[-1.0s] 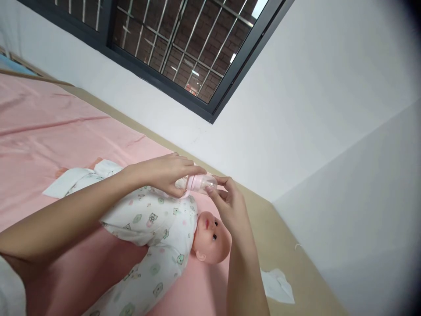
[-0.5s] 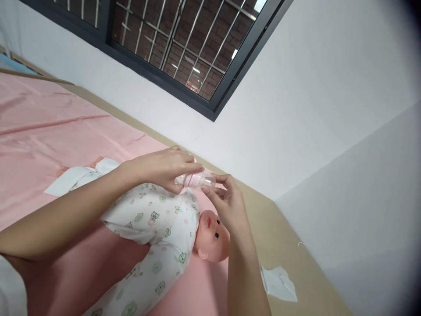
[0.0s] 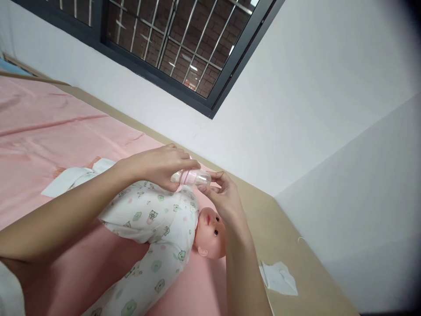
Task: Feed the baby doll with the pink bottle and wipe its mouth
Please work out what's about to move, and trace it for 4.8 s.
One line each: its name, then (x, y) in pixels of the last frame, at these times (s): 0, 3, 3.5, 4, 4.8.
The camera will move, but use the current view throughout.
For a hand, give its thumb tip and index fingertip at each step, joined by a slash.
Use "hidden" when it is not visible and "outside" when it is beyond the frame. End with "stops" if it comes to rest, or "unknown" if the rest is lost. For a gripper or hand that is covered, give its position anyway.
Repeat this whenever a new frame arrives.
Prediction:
pink baby bottle: (185, 177) (230, 196) stops
clear bottle cap: (204, 179) (238, 188) stops
right hand: (197, 184)/(206, 176) (232, 210)/(228, 206) (233, 210)/(228, 208) (236, 207)/(237, 200) (234, 190)/(243, 183)

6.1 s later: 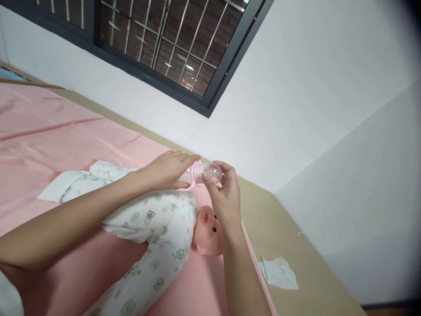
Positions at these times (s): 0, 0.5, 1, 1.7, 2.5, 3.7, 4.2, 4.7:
pink baby bottle: (193, 174) (192, 176) (191, 176) (191, 176) (189, 175) (137, 154) (136, 154) (136, 159)
clear bottle cap: (212, 174) (209, 175) (209, 176) (208, 175) (207, 174) (219, 201) stops
left hand: (187, 181)/(198, 161) (184, 181)/(200, 171) (180, 179)/(199, 172) (179, 179)/(199, 172) (179, 180)/(195, 169) (137, 159)/(139, 144) (134, 161)/(138, 148) (152, 147)/(152, 126)
right hand: (204, 172)/(213, 163) (200, 175)/(209, 167) (199, 179)/(209, 168) (200, 179)/(209, 166) (196, 179)/(208, 165) (221, 193)/(225, 190) (225, 193)/(227, 190) (227, 193)/(226, 190)

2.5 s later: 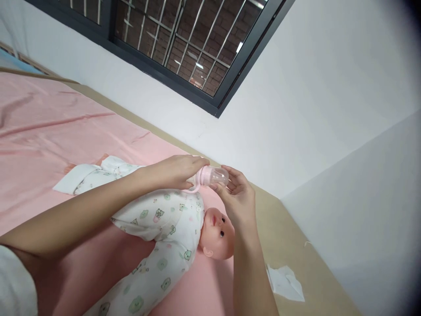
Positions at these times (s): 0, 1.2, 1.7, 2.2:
pink baby bottle: (200, 176) (146, 151) (145, 151) (146, 156)
clear bottle cap: (220, 177) (226, 203) (228, 203) (230, 204)
left hand: (189, 181)/(206, 171) (147, 156)/(149, 142) (144, 158)/(148, 146) (163, 145)/(164, 124)
right hand: (209, 182)/(221, 168) (228, 196)/(231, 193) (233, 196)/(234, 193) (235, 196)/(233, 193)

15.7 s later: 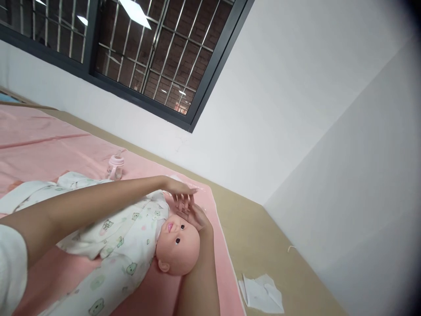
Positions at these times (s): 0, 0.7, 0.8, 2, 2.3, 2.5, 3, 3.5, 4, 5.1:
white tissue: (162, 175) (162, 175) (162, 175) (156, 196) (155, 197) (155, 218) (156, 242) (154, 237) (160, 230) (163, 229)
left hand: (200, 194)/(192, 208) (153, 148)/(157, 168) (153, 147)/(156, 167) (160, 186)/(159, 185) (165, 185)/(161, 187) (168, 205)/(157, 204) (161, 225)/(153, 222) (159, 220)/(159, 221) (166, 217)/(164, 220) (165, 217)/(161, 220)
right hand: (189, 201)/(182, 199) (182, 196)/(177, 189) (186, 194)/(179, 189) (168, 181)/(169, 181) (184, 175)/(183, 176) (189, 182)/(188, 184) (181, 199)/(181, 202) (183, 200)/(182, 203) stops

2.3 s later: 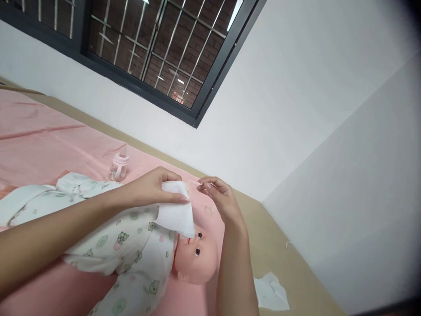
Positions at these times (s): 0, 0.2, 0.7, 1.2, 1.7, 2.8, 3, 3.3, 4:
white tissue: (177, 212) (176, 233) (176, 257) (173, 251) (177, 241) (182, 241) (178, 241) (175, 251) (176, 249)
left hand: (190, 200)/(182, 199) (191, 220)/(177, 216) (180, 238)/(171, 235) (177, 232)/(177, 234) (183, 227)/(182, 231) (183, 229)/(180, 232) (177, 229)/(173, 228) (171, 235)/(170, 236) (177, 229)/(175, 234)
right hand: (205, 184)/(202, 184) (204, 187)/(201, 189) (191, 202)/(190, 204) stops

